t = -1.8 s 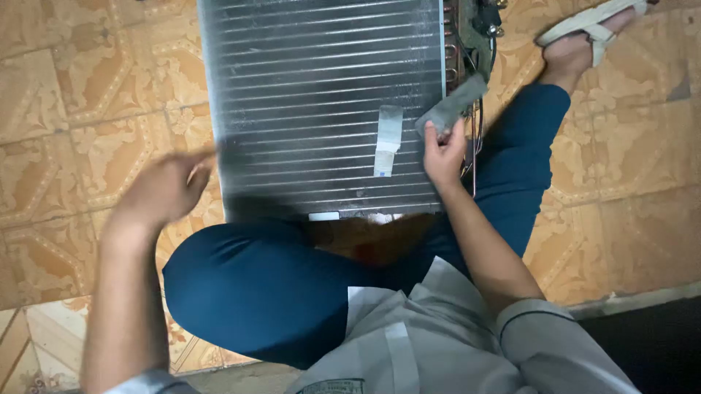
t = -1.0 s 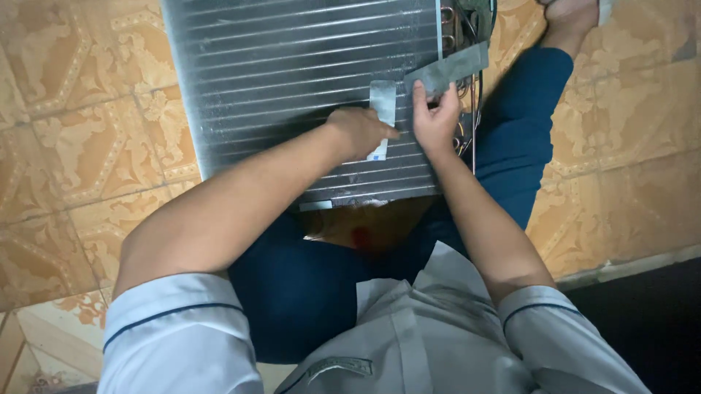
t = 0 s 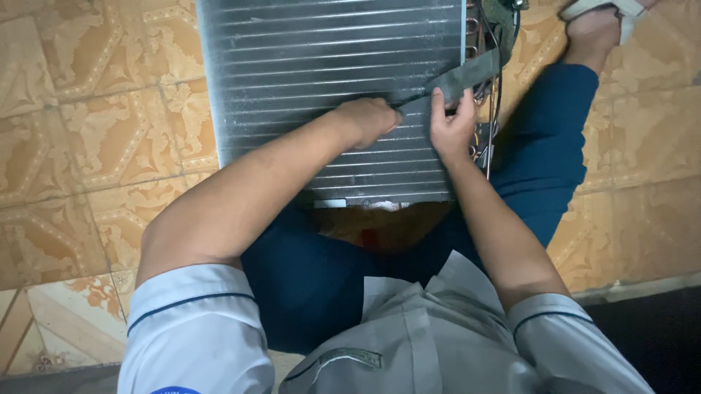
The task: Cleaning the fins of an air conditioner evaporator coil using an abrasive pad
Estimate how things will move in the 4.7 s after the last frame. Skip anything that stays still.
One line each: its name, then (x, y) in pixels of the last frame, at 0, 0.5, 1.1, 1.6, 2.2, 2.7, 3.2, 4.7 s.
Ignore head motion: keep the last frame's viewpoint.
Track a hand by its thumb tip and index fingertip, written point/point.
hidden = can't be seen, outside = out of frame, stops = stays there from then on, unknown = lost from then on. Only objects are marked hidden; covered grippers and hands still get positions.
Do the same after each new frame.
gray abrasive strip: (464, 76) (462, 85) (460, 75) (457, 76) (460, 74) (466, 83) (466, 95) (457, 92)
gray abrasive strip with white patch: (403, 107) (401, 84) (401, 90) (405, 95) (410, 82) (406, 83) (404, 85) (408, 92)
left hand: (383, 126)/(378, 134) (367, 112)/(408, 89) (374, 101)/(384, 87) (385, 103)/(391, 101) (404, 71)/(399, 69) (394, 96)/(402, 86) (392, 95)/(398, 90) (398, 105)/(399, 92)
right hand: (437, 94)/(443, 95) (435, 101)/(441, 107) (432, 99)/(438, 108) (431, 97)/(437, 112) (432, 98)/(439, 108) (435, 96)/(443, 101) (447, 91)/(437, 104) (434, 89)/(431, 96)

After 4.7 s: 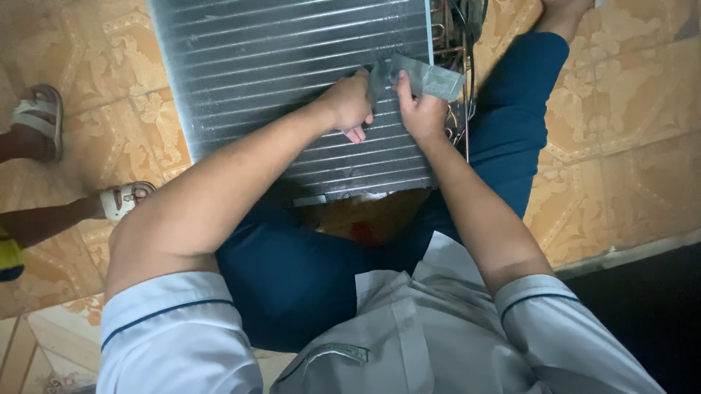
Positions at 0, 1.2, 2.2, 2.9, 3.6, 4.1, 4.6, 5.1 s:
gray abrasive strip with white patch: (377, 83) (378, 79) (380, 76) (374, 75) (377, 79) (372, 71) stops
left hand: (367, 97)/(368, 83) (363, 98)/(366, 76) (373, 79)/(380, 60) (365, 85)/(372, 78) (362, 101)/(369, 75) (363, 84)/(366, 66) (364, 83)/(369, 73) (358, 93)/(368, 79)

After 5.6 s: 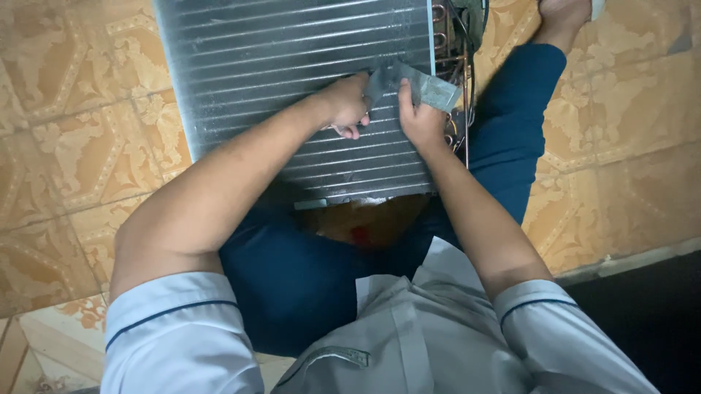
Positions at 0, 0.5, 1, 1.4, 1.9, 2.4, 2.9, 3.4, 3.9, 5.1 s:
left hand: (360, 102)/(373, 92) (364, 103)/(374, 86) (364, 104)/(375, 109) (365, 104)/(373, 97) (363, 102)/(378, 98) (367, 106)/(367, 104) (368, 104)/(369, 94) (368, 104)/(369, 99) (369, 100)/(382, 98) (359, 97)/(371, 85)
right hand: (406, 85)/(406, 85) (406, 87)/(406, 86) (403, 86)/(404, 94) (405, 85)/(405, 95) (403, 90)/(406, 88) (402, 90)/(400, 102) (403, 89)/(401, 99) (403, 86)/(399, 102) (400, 88)/(406, 91) (405, 83)/(405, 82)

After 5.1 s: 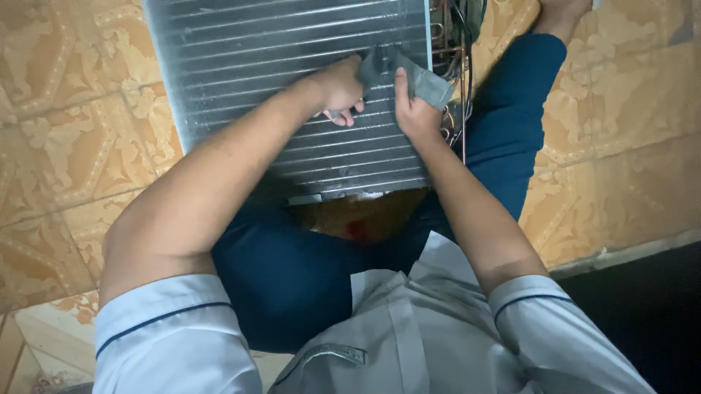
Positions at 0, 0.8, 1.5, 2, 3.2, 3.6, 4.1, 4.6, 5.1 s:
gray abrasive strip: (423, 81) (414, 84) (412, 76) (426, 65) (429, 51) (421, 53) (417, 64) (422, 57) (408, 69)
gray abrasive strip with white patch: (369, 71) (374, 101) (375, 106) (367, 118) (363, 80) (361, 71) (363, 76) (364, 79) (367, 87)
left hand: (354, 88)/(367, 75) (365, 121)/(370, 96) (353, 121)/(362, 115) (348, 124)/(359, 119) (337, 90)/(359, 86) (343, 84)/(353, 69) (346, 83)/(354, 73) (348, 84)/(358, 74) (353, 94)/(364, 84)
right hand: (401, 73)/(401, 72) (393, 77)/(399, 90) (399, 72)/(404, 80) (416, 59)/(416, 50) (465, 51)/(443, 44) (430, 69)/(422, 49) (426, 69)/(437, 66) (408, 71)/(422, 60) (425, 76)/(429, 65)

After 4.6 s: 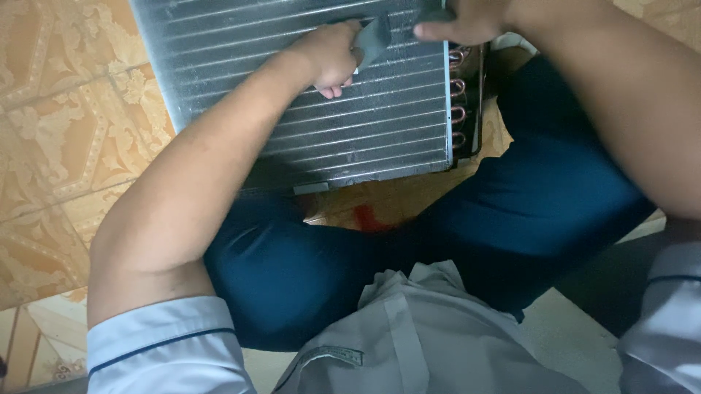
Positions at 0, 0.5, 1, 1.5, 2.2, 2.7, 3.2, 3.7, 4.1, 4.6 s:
gray abrasive strip: (436, 15) (420, 30) (415, 39) (412, 43) (422, 44) (414, 49) (410, 51) (439, 40) outside outside
gray abrasive strip with white patch: (370, 44) (373, 53) (371, 58) (371, 60) (370, 65) (371, 67) (372, 68) (368, 55) (354, 11) (345, 12)
left hand: (351, 51)/(363, 39) (357, 62)/(370, 51) (349, 69)/(365, 61) (352, 71)/(362, 74) (359, 69)/(363, 74) (346, 72)/(362, 78) (352, 77)/(365, 82) (356, 64)/(362, 59) (334, 51)/(339, 1) (335, 53)/(332, 18)
right hand: (419, 33)/(435, 19) (440, 37)/(444, 23) (428, 44)/(439, 30) (422, 49)/(457, 60) (437, 54)/(442, 30) (428, 62)/(441, 38) (425, 65)/(436, 46) (465, 52)/(463, 28) (487, 16)/outside (496, 8)/outside

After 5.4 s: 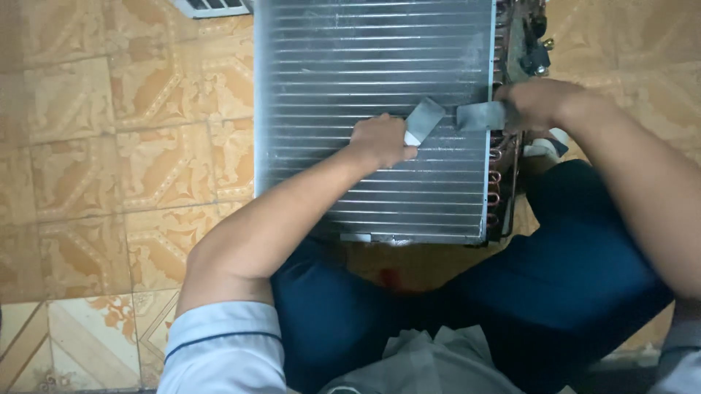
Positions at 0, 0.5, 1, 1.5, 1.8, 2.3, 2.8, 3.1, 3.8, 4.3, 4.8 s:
gray abrasive strip: (484, 116) (478, 131) (477, 130) (469, 128) (464, 117) (461, 113) (453, 118) (451, 103) (449, 83) (454, 90) (454, 101)
gray abrasive strip with white patch: (421, 123) (415, 132) (418, 146) (427, 148) (427, 134) (419, 127) (418, 129) (415, 104) (412, 89) (417, 100) (418, 108)
left hand: (410, 152)/(401, 147) (417, 156)/(391, 156) (400, 161)/(391, 152) (423, 166)/(417, 146) (431, 156)/(427, 133) (416, 153)/(421, 125) (409, 155)/(417, 125) (404, 128)/(416, 105) (405, 112)/(410, 89) (419, 120)/(421, 90) (418, 129)/(425, 103)
right hand: (516, 131)/(505, 117) (504, 152)/(508, 132) (506, 136)/(490, 115) (502, 134)/(488, 114) (495, 139)/(482, 112) (492, 135)/(482, 112) (482, 136)/(477, 113) (484, 112)/(486, 95) (480, 89)/(476, 68) (488, 105)/(476, 80) (478, 123)/(481, 97)

